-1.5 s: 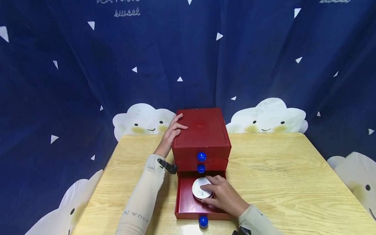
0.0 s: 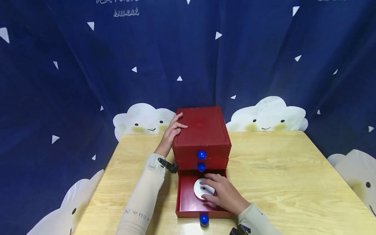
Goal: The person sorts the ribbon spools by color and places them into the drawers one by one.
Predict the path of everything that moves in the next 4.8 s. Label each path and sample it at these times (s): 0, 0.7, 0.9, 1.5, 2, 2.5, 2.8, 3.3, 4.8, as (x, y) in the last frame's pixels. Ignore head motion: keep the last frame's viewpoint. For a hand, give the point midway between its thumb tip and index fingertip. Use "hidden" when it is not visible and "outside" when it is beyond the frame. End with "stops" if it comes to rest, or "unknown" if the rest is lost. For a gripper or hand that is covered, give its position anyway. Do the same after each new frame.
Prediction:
white ribbon spool: (204, 189) (204, 188) (204, 188) (204, 188) (204, 188) (202, 182) (202, 179) (202, 178) hidden
red drawer with blue knob: (203, 201) (203, 201) (203, 201) (204, 201) (204, 200) (203, 195) (203, 191) (203, 189) (201, 175)
right hand: (203, 190) (208, 214) (207, 221) (204, 224) (203, 219) (201, 210) (201, 205) (201, 203) (202, 179)

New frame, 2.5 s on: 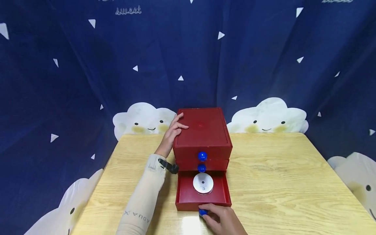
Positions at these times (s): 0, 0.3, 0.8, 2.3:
red drawer with blue knob: (203, 196) (203, 192) (203, 190) (202, 176)
right hand: (201, 212) (201, 207) (201, 204) (202, 180)

